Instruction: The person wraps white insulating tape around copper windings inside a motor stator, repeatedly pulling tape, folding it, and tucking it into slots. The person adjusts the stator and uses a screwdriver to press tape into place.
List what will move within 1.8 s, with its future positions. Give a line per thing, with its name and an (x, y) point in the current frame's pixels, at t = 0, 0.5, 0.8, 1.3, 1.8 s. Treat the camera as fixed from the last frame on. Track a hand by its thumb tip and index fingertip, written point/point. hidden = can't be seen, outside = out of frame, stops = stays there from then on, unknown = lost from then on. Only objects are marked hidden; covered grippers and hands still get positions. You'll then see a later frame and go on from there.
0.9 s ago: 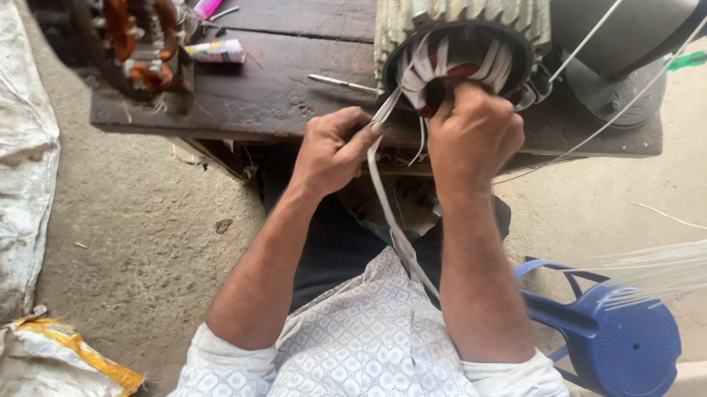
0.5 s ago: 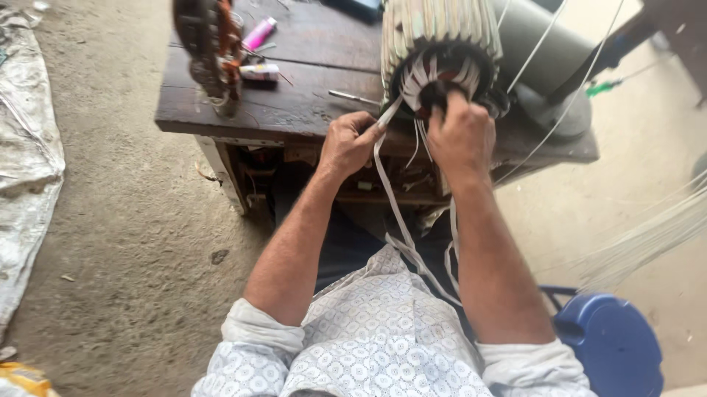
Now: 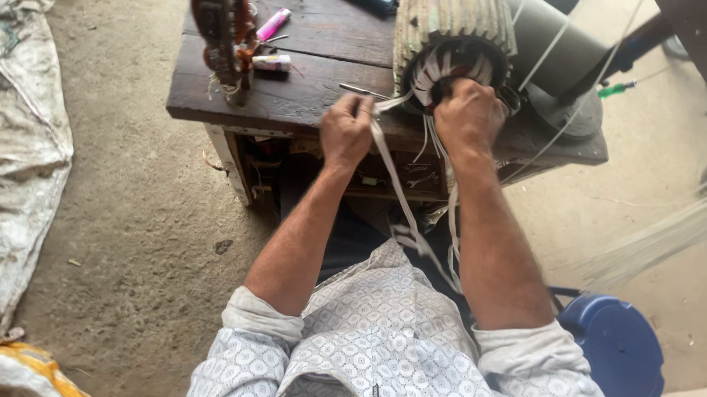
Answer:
white insulating tape strip: (388, 161) (398, 186) (390, 166) (399, 187) (410, 165)
left hand: (371, 97)/(373, 109) (409, 134)/(396, 129) (385, 75)/(382, 78) (408, 114)/(413, 103) (424, 211)/(428, 200)
right hand: (452, 99)/(449, 99) (453, 95)/(448, 97) (455, 93)/(452, 91) (448, 101)/(445, 103) (379, 241)/(383, 209)

